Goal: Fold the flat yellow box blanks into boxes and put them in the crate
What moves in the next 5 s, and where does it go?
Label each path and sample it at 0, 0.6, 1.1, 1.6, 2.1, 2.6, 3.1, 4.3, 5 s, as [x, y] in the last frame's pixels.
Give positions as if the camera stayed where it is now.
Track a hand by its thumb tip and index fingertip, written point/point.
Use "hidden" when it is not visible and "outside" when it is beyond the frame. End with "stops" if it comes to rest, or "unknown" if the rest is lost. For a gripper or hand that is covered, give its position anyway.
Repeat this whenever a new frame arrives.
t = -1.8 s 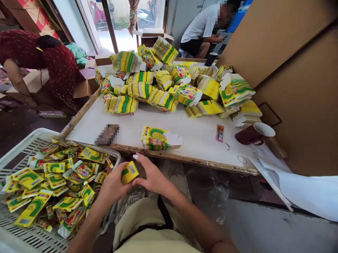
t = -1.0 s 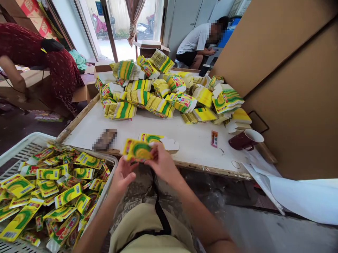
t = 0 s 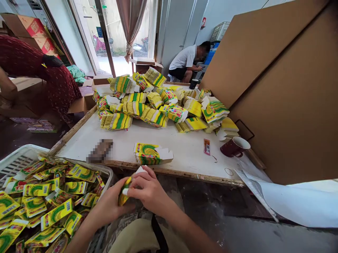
yellow carton: [127, 190] [130, 195] [132, 194] [79, 190] stops
yellow carton: [150, 150] [150, 150] [150, 150] [149, 150] [123, 175] [126, 183] [130, 193] [132, 195] [134, 197]
left hand: [131, 205]/[129, 177] [130, 200]/[133, 182] [134, 200]/[132, 177] [105, 183]/[89, 167] [124, 173]/[131, 165] [123, 179]/[126, 180] [138, 208]/[134, 181] [137, 207]/[132, 185] [139, 212]/[137, 179]
right hand: [132, 192]/[125, 192] [128, 196]/[129, 171] [135, 209]/[130, 202] [156, 160]/[157, 150] [137, 184]/[137, 172] [135, 191]/[132, 185] [140, 194]/[134, 188] [134, 199]/[124, 193] [137, 205]/[133, 201]

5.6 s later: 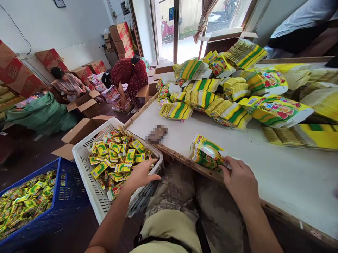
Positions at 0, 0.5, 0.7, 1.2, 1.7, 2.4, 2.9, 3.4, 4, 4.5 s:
yellow carton: [210, 149] [208, 148] [205, 149] [176, 168] [184, 179] [190, 191] [184, 186] [182, 182] [181, 179] [124, 147]
left hand: [159, 176]/[157, 159] [172, 187]/[172, 170] [190, 196]/[188, 166] [170, 172]/[176, 160] [183, 200]/[179, 159] [187, 201]/[196, 180] [187, 202]/[187, 176] [186, 195]/[184, 166] [178, 190]/[182, 165] [159, 166]/[157, 153]
right hand: [224, 163]/[223, 157] [218, 159]/[219, 153] [205, 165]/[216, 156] [178, 182]/[180, 172] [197, 183]/[189, 183] [194, 181]/[182, 167] [183, 191]/[181, 168] [184, 188]/[178, 171] [181, 186]/[182, 167] [214, 157]/[215, 153]

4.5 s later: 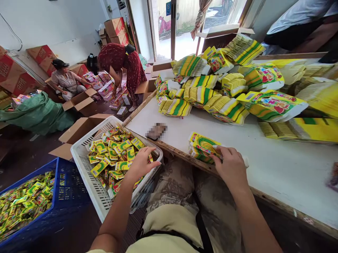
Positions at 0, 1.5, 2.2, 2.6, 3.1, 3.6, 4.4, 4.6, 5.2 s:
yellow carton: [206, 144] [183, 170] [187, 181] [182, 170] [184, 174] [183, 177] [164, 157] [130, 154] [130, 154]
yellow carton: hidden [210, 145] [210, 145] [210, 145] [210, 145] [210, 145] [210, 145] [209, 143] [173, 158]
left hand: [159, 163]/[157, 151] [187, 186]/[187, 163] [188, 192]/[189, 172] [183, 184]/[181, 162] [185, 188]/[184, 168] [182, 188]/[182, 171] [164, 165]/[161, 150] [149, 155]/[137, 139] [172, 161]/[179, 150]
right hand: [212, 153]/[214, 149] [195, 174]/[207, 157] [189, 177]/[185, 158] [187, 177]/[179, 172] [186, 181]/[182, 176] [182, 181]/[183, 169] [190, 163]/[195, 147] [215, 150]/[218, 142] [185, 169]/[192, 157]

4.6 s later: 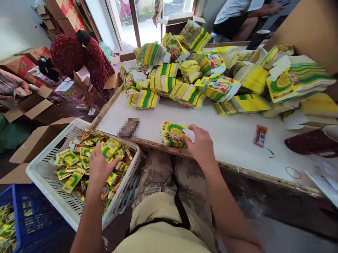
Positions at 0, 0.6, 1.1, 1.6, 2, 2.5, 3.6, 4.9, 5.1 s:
yellow carton: [176, 131] [144, 154] [150, 162] [152, 164] [159, 168] [153, 166] [155, 164] [97, 153] [97, 153]
left hand: [123, 155]/[107, 141] [139, 159]/[148, 145] [145, 162]/[146, 156] [158, 176]/[153, 157] [161, 175]/[159, 159] [156, 176]/[152, 157] [154, 177]/[153, 157] [99, 152]/[92, 149] [116, 154]/[113, 150]
right hand: [181, 136]/[183, 128] [154, 163]/[160, 149] [161, 163]/[161, 162] [158, 163]/[164, 147] [156, 160]/[153, 150] [154, 174]/[147, 172] [155, 170]/[151, 168] [183, 136]/[184, 130] [182, 137]/[182, 133]

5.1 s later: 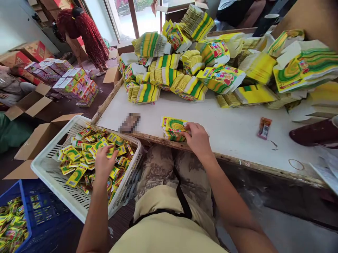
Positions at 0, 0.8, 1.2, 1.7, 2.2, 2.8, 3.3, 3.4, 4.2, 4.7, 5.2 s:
yellow carton: [175, 126] [144, 146] [149, 151] [156, 157] [154, 163] [156, 161] [112, 160] stops
yellow carton: hidden [176, 125] [176, 125] [176, 125] [176, 125] [176, 125] [176, 125] [174, 126] [144, 153] [152, 152] [156, 150]
left hand: [117, 150]/[113, 147] [131, 145]/[150, 142] [142, 149]/[148, 146] [163, 169]/[157, 147] [161, 170]/[156, 151] [156, 171]/[155, 155] [120, 169]/[113, 155] [121, 174]/[118, 161] [139, 152]/[149, 146] [159, 160]/[150, 142] [153, 148]/[157, 148]
right hand: [183, 131]/[182, 126] [151, 160]/[153, 150] [163, 155]/[161, 157] [164, 153]/[174, 134] [156, 165]/[148, 155] [161, 167]/[156, 163] [181, 134]/[183, 124] [185, 131]/[184, 125] [155, 164]/[160, 161] [159, 161]/[159, 150] [163, 151]/[162, 154]

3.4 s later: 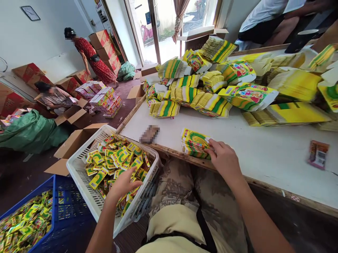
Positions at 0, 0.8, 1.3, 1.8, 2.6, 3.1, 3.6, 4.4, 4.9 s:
yellow carton: [196, 140] [167, 161] [175, 161] [178, 161] [186, 176] [178, 172] [184, 171] [125, 164] [125, 164]
left hand: [140, 181]/[138, 168] [162, 159]/[171, 156] [181, 170]/[172, 153] [174, 159]/[178, 160] [190, 187]/[186, 162] [180, 183]/[178, 163] [183, 181]/[185, 161] [157, 170]/[155, 160] [186, 178]/[183, 165]
right hand: [209, 146]/[207, 140] [177, 174]/[182, 173] [181, 172]/[181, 162] [185, 163]/[183, 166] [183, 166]/[180, 156] [182, 177]/[172, 173] [185, 178]/[181, 176] [208, 148]/[207, 145] [206, 148]/[208, 141]

